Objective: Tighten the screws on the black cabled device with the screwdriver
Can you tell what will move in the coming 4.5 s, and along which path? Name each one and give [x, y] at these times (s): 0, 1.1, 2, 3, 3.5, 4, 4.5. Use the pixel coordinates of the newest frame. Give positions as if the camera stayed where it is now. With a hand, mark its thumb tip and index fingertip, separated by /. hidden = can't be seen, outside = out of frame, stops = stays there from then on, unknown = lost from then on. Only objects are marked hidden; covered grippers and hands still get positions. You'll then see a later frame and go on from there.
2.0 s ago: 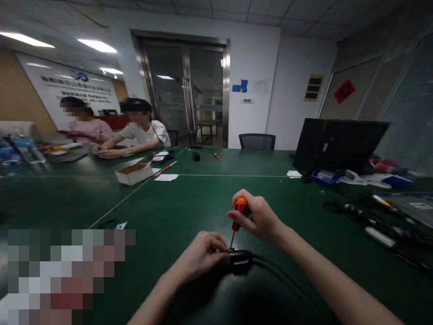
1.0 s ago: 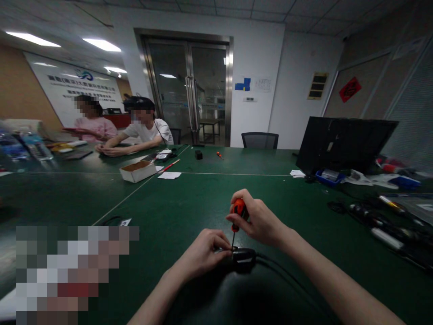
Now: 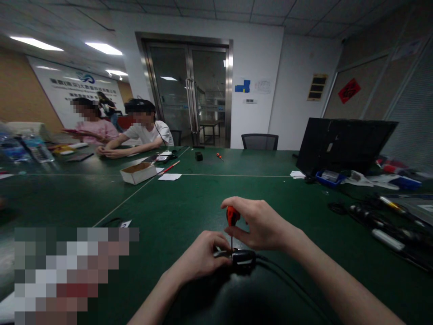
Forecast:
orange and black screwdriver: [231, 224] [240, 222] [242, 222] stops
left hand: [232, 263]/[235, 265] [234, 263]/[242, 255] stops
right hand: [228, 231]/[221, 212] [239, 223]/[232, 209] [243, 221]/[233, 209] [244, 223]/[239, 213] [242, 224]/[241, 215] [239, 224]/[244, 216] [236, 224]/[245, 216]

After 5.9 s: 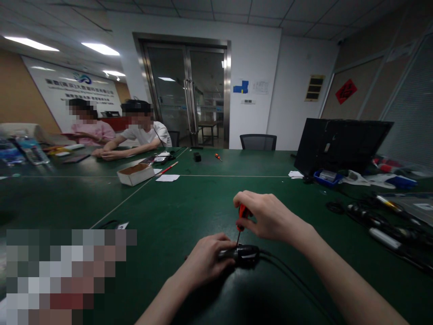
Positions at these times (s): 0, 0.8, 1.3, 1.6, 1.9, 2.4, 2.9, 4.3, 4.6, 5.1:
right hand: [238, 223]/[236, 210] [231, 225]/[243, 214] [233, 224]/[243, 216] [241, 221]/[238, 212] [239, 224]/[241, 217] [233, 226]/[243, 215] [232, 222]/[242, 213] [239, 221]/[236, 211] [236, 223]/[240, 215] [233, 224]/[244, 214]

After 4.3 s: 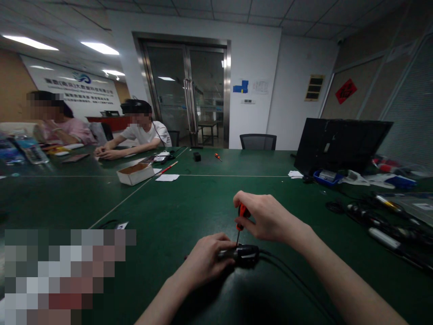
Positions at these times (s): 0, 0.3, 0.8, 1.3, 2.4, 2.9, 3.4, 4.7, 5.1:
right hand: [238, 221]/[236, 210] [235, 223]/[240, 215] [233, 224]/[243, 214] [229, 226]/[241, 215] [231, 222]/[241, 212] [232, 226]/[236, 215] [233, 226]/[236, 215] [235, 224]/[241, 214] [247, 220]/[242, 215]

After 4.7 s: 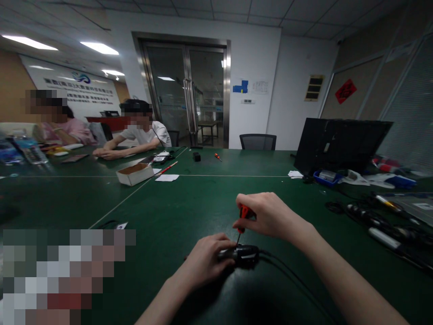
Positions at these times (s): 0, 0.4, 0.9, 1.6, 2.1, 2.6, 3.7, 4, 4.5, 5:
right hand: [234, 224]/[241, 214] [247, 220]/[242, 215] [242, 225]/[238, 216] [234, 229]/[232, 215] [228, 226]/[236, 214] [225, 227]/[237, 215] [229, 218]/[233, 212] [239, 220]/[232, 210] [221, 209]/[225, 217] [239, 208]/[228, 204]

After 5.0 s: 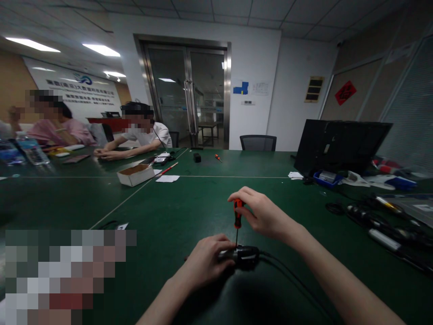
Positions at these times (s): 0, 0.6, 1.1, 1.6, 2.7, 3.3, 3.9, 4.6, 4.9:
right hand: [239, 209]/[228, 205] [230, 209]/[229, 203] [230, 218]/[232, 211] [228, 206]/[229, 211] [230, 199]/[231, 209] [237, 209]/[236, 205] [224, 210]/[238, 209] [227, 204]/[232, 207] [224, 213]/[234, 208]

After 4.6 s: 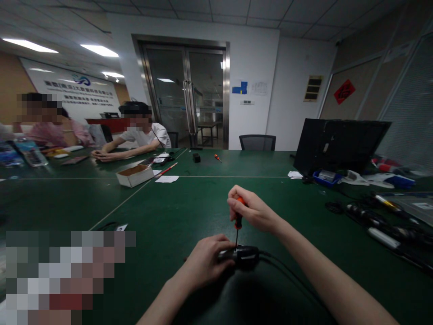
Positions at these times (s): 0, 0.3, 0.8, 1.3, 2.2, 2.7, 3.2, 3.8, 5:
orange and black screwdriver: [238, 220] [237, 220] [238, 220] [241, 216] [238, 213] [237, 212] [236, 212] [238, 213] [239, 213]
right hand: [227, 204]/[231, 207] [224, 213]/[234, 208] [233, 218]/[234, 215] [228, 208]/[239, 203] [233, 198]/[236, 188] [234, 198]/[232, 190] [236, 196]/[232, 188] [233, 198]/[238, 189] [233, 198]/[241, 189]

